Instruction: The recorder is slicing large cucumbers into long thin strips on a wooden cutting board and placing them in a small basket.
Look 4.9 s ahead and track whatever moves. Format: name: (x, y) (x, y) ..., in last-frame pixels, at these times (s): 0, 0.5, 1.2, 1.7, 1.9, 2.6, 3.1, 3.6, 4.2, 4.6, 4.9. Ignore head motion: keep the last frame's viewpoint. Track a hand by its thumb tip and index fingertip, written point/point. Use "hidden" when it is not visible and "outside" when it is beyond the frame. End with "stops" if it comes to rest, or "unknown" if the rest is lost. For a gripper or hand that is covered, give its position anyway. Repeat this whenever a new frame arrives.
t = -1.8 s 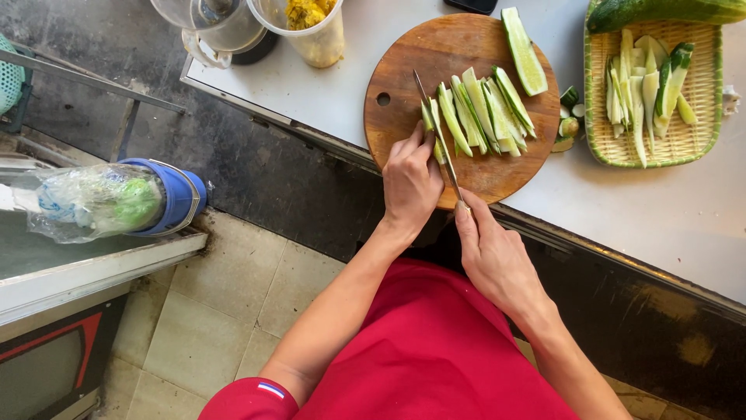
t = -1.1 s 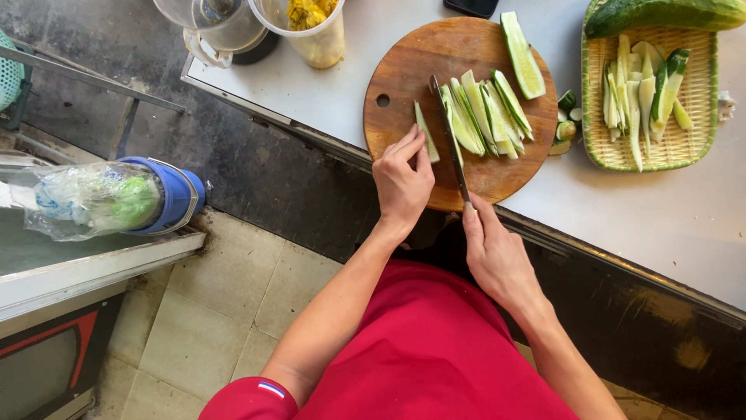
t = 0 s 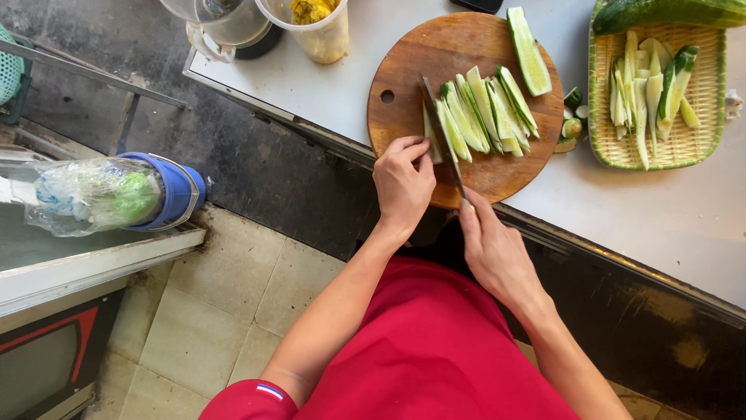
kitchen knife with wooden handle: (450, 152) (440, 150) (465, 155) (437, 168) (444, 171) (447, 135) (445, 142) (441, 141) (445, 158) (443, 142) (441, 146)
cucumber slab: (528, 52) (528, 52) (528, 52) (529, 52) (531, 46) (429, 146) (436, 139) (430, 147) (436, 147) (429, 135) (423, 140)
left hand: (424, 150)/(425, 138) (425, 150)/(426, 138) (428, 149)/(428, 140) (504, 48)/(528, 45) (502, 40)/(510, 38) (426, 146)/(425, 122) (432, 142)/(435, 120) (425, 149)/(432, 125) (427, 151)/(433, 125) (426, 152)/(430, 126) (422, 154)/(424, 128)
right hand: (464, 209)/(466, 187) (458, 214)/(459, 192) (477, 211)/(479, 191) (462, 208)/(455, 191) (471, 211)/(462, 196) (462, 194)/(465, 173) (460, 204)/(463, 182) (460, 199)/(461, 179) (461, 216)/(462, 195) (460, 200)/(461, 180) (459, 202)/(462, 181)

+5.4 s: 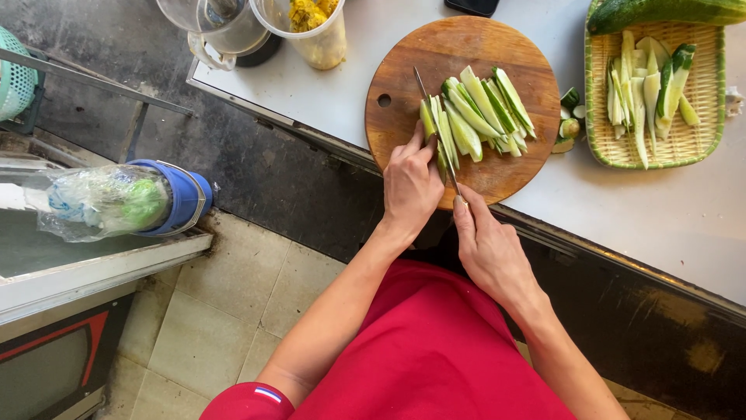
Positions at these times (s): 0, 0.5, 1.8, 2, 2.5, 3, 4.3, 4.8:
kitchen knife with wooden handle: (443, 146) (442, 142) (441, 153) (439, 145) (437, 142) (436, 148) (441, 151) (435, 159)
left hand: (434, 159)/(439, 130) (428, 158)/(433, 134) (419, 153)/(424, 127) (423, 156)/(429, 123) (423, 157)/(430, 127) (416, 155)/(421, 127) (419, 157)/(423, 132) (419, 158)/(425, 135)

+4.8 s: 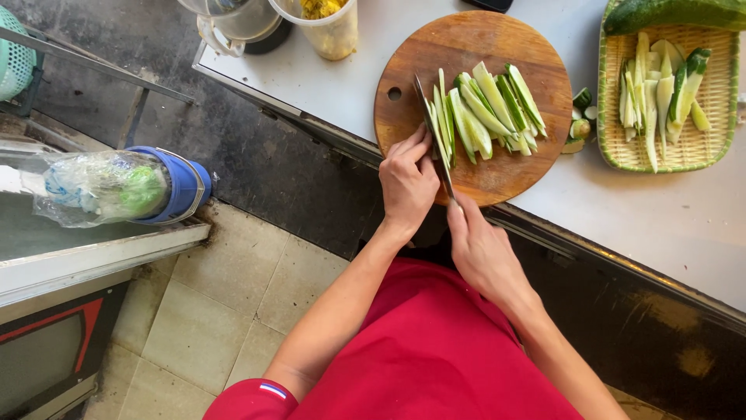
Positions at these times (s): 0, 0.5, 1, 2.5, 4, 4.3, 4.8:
kitchen knife with wooden handle: (439, 153) (468, 133) (492, 143) (628, 171) outside outside outside
bunch of cucumber strips: (492, 112) (491, 111) (492, 110) (481, 116) (714, 54) (688, 55) (698, 72)
small woven basket with green rim: (668, 86) (668, 86) (668, 86) (668, 86) (668, 86) (668, 86) (688, 72)
left hand: (423, 152)/(430, 129) (444, 140)/(445, 119) (474, 127)/(458, 109) (526, 115)/(452, 80) (740, 82)/(706, 25) (716, 65)/(668, 20) (658, 96)/(602, 78)
right hand: (455, 206)/(456, 189) (482, 195)/(488, 167) (500, 199)/(512, 171) (674, 182)/(651, 197) outside outside (731, 176)/outside

